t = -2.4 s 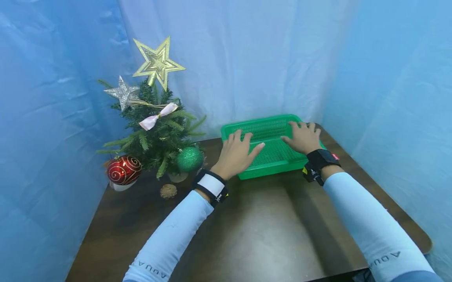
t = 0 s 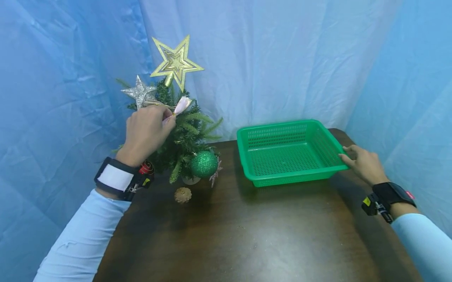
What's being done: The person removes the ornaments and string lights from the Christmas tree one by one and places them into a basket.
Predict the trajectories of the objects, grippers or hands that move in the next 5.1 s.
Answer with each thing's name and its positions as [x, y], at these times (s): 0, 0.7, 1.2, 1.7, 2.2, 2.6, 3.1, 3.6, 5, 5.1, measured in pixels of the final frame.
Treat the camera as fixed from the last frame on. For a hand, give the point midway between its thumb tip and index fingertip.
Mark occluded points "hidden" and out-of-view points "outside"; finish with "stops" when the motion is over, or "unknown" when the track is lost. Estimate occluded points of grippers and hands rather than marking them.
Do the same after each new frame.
pale pink ribbon bow: [179, 109] [190, 109] [201, 110] [212, 116] [215, 119] [216, 121] [219, 122] [226, 126] [240, 132] [241, 133]
left hand: [170, 117] [181, 115] [190, 117] [201, 122] [204, 125] [207, 126] [210, 128] [214, 131] [224, 139] [225, 139]

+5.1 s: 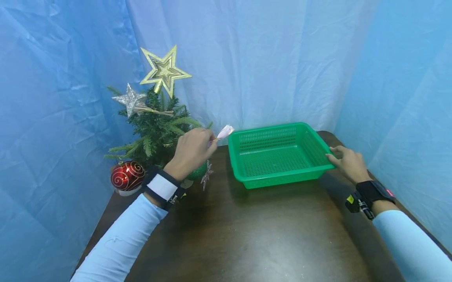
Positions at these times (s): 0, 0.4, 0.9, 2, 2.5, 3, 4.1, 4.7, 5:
pale pink ribbon bow: [222, 135] [226, 136] [231, 139] [236, 146] [238, 148] [241, 152] [247, 157] [248, 159] [249, 161]
left hand: [213, 141] [215, 144] [219, 146] [221, 153] [224, 156] [227, 158] [233, 161] [234, 163] [236, 166]

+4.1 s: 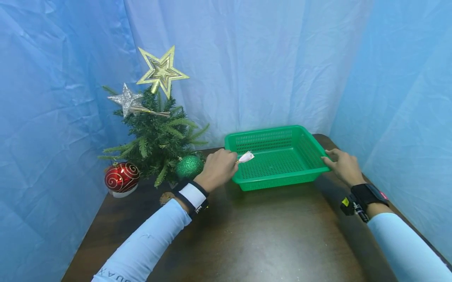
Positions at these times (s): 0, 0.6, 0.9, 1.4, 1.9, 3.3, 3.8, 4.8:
pale pink ribbon bow: [244, 159] [244, 161] [246, 163] [249, 168] [251, 167] [257, 168] [258, 169] hidden
left hand: [230, 163] [231, 165] [232, 168] [237, 172] [239, 172] [246, 169] [246, 170] [250, 171]

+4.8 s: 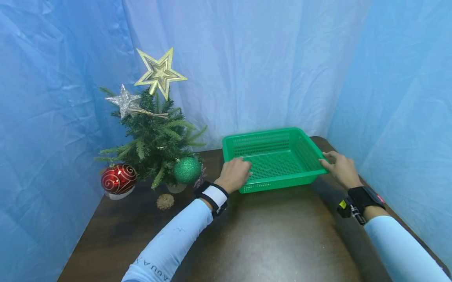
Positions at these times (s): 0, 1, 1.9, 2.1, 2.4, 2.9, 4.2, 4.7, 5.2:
thin gold-beige ribbon bow: [149, 114] [149, 114] [153, 116] [152, 118] [154, 114] [152, 106] [166, 107] [175, 112] [184, 116]
left hand: [248, 173] [137, 106] [145, 120] [146, 121] [145, 119] [141, 113] [158, 111] [167, 116] [174, 120]

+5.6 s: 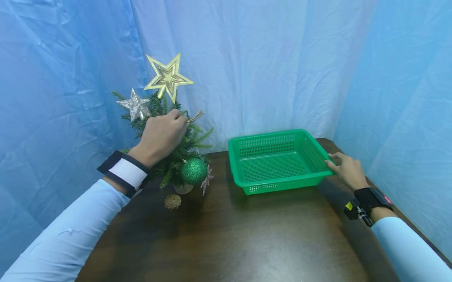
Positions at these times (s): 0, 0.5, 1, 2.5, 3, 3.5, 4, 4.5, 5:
thin gold-beige ribbon bow: [193, 119] [197, 120] [201, 121] [218, 128] [222, 128] [229, 132] [234, 133] [241, 133] [246, 139]
left hand: [183, 125] [186, 125] [190, 126] [208, 133] [212, 133] [219, 137] [223, 138] [231, 136] [236, 142]

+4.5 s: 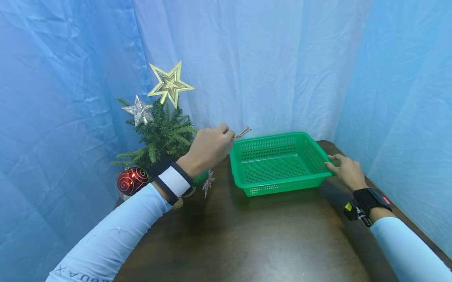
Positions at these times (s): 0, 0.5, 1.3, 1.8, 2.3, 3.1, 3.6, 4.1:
thin gold-beige ribbon bow: [239, 136] [244, 142] [250, 146] [252, 151] [254, 152] [255, 159] [257, 163] [258, 169]
left hand: [230, 138] [235, 145] [240, 151] [243, 154] [245, 156] [244, 164] [247, 168] [250, 171]

